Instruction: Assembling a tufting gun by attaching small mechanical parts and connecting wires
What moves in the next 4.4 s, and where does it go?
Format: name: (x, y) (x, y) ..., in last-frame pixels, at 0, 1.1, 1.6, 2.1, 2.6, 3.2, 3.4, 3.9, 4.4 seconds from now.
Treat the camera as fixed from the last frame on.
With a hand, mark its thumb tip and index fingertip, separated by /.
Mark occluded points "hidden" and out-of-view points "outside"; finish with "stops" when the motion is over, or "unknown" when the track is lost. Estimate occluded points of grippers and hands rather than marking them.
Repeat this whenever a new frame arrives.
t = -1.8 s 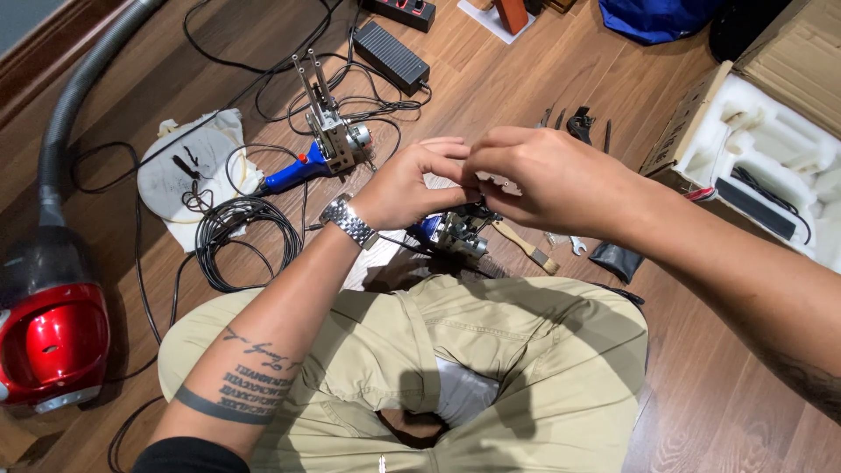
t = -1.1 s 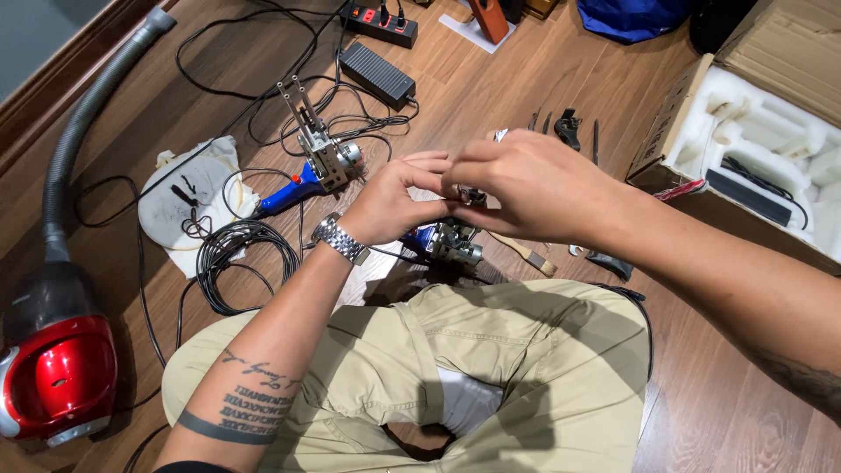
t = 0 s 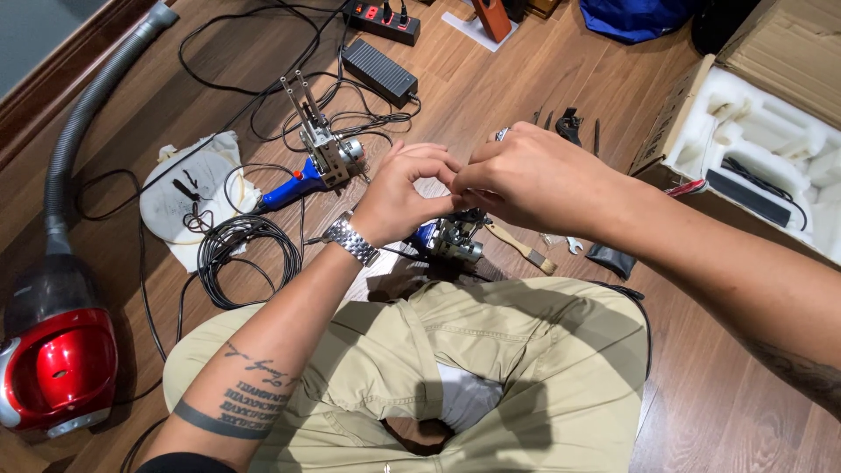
small dark screw: hidden hidden (482, 192) (496, 194) (511, 185) (564, 188) (624, 167) (695, 257) (666, 266)
left hand: (466, 203)/(459, 195) (444, 210)/(450, 199) (450, 206)/(462, 194) (445, 204)/(454, 203) (459, 203)/(457, 194) (554, 200)/(567, 182) (611, 207)/(623, 167) (605, 235)/(606, 218) (605, 237)/(606, 224)
right hand: (467, 199)/(477, 197) (485, 191)/(478, 203) (511, 189)/(496, 186) (527, 189)/(508, 187) (520, 183)/(509, 184) (576, 193)/(566, 182) (642, 170)/(630, 167) (695, 263)/(695, 257) (665, 274)/(665, 263)

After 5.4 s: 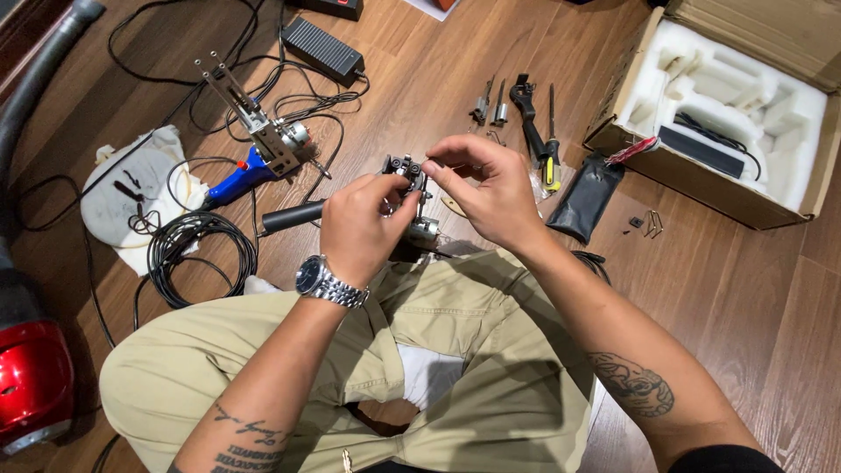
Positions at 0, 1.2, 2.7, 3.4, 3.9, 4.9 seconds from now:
small dark screw: hidden (406, 179) (400, 175) (395, 171) (391, 168) (386, 173)
left hand: (412, 198)/(407, 189) (405, 196)/(404, 187) (401, 189)/(404, 181) (395, 186)/(397, 172) (395, 184)/(372, 168) (403, 195)/(378, 177)
right hand: (424, 170)/(427, 153) (411, 173)/(408, 165) (421, 168)/(401, 169) (416, 175)/(399, 172) (395, 175)/(388, 162) (404, 179)/(386, 172)

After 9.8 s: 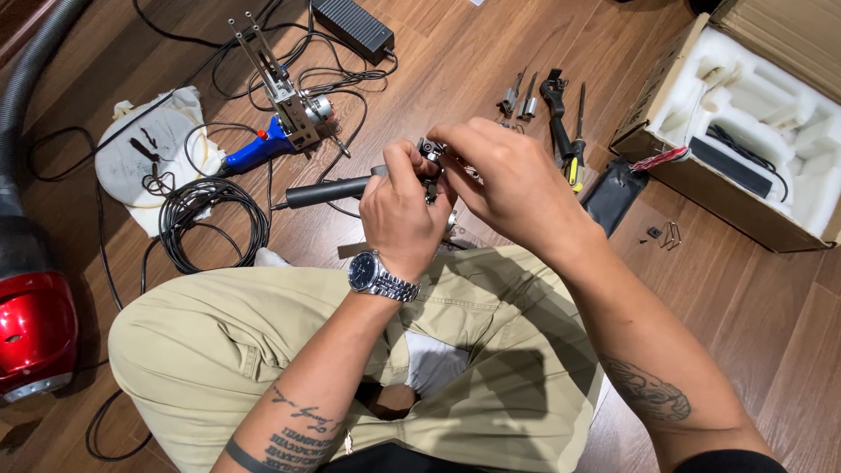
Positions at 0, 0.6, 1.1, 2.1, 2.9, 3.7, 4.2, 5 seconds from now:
small dark screw: (438, 152) (459, 161) (578, 181) (644, 235) hidden hidden hidden hidden
left hand: (440, 184)/(420, 163) (461, 170)/(431, 160) (568, 185)/(526, 171) (593, 209)/(577, 197) (567, 217)/(577, 201) (458, 194)/(459, 137) (454, 195)/(458, 144) (439, 170)/(462, 151)
right hand: (449, 159)/(434, 143) (468, 149)/(457, 126) (590, 192)/(585, 177) (647, 244)/(645, 235) (592, 160)/(595, 120) (469, 147)/(473, 133) (470, 149)/(461, 146) (477, 157)/(461, 151)

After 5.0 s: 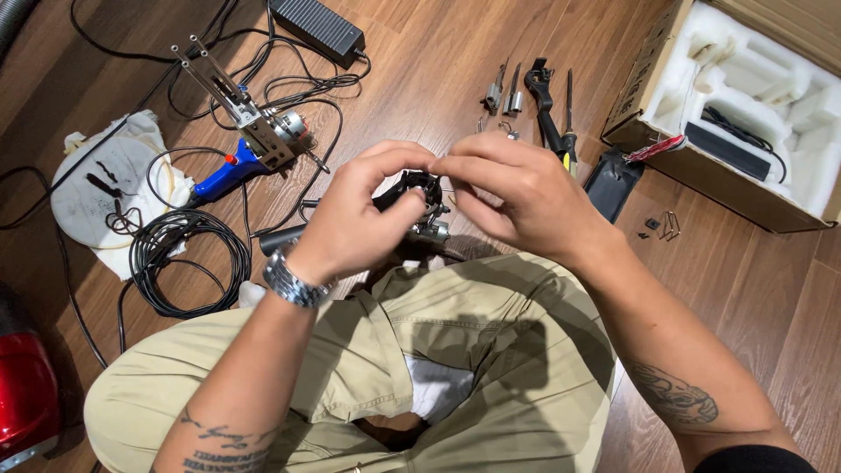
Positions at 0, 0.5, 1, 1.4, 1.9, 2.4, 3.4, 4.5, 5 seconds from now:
left hand: (417, 196)/(440, 173) (414, 178)/(439, 186) (417, 175)/(432, 179) (419, 175)/(429, 187) (429, 219)/(432, 172) (430, 203)/(433, 179) (437, 199)/(434, 178) (434, 196)/(434, 158) (436, 203)/(430, 167)
right hand: (457, 182)/(439, 176) (456, 176)/(433, 180) (464, 170)/(434, 181) (451, 175)/(430, 179) (461, 182)/(435, 179) (451, 182)/(433, 177) (465, 179)/(434, 173) (438, 181)/(437, 160) (459, 191)/(432, 179)

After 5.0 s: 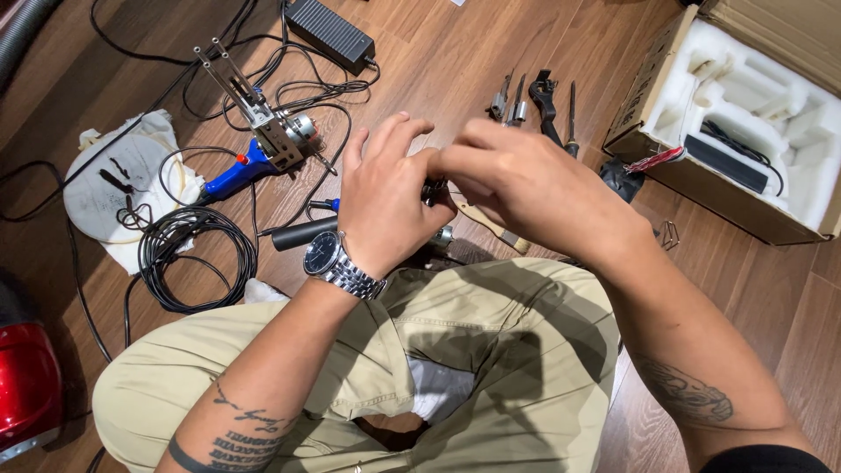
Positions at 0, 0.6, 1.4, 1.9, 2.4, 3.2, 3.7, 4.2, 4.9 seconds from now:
small dark screw: hidden hidden hidden hidden hidden (446, 161) (542, 174) (665, 230) (636, 240)
left hand: (442, 201)/(437, 166) (441, 196)/(439, 162) (443, 200)/(440, 168) (440, 193)/(435, 164) (449, 192)/(436, 169) (456, 178)/(451, 159) (532, 191)/(540, 171) (574, 231)/(585, 205) (583, 236)/(590, 216)
right hand: (468, 188)/(441, 176) (478, 178)/(443, 163) (472, 188)/(455, 177) (480, 177)/(442, 164) (464, 187)/(444, 158) (468, 179)/(445, 153) (566, 177)/(550, 163) (668, 233)/(672, 228) (642, 251)/(645, 243)

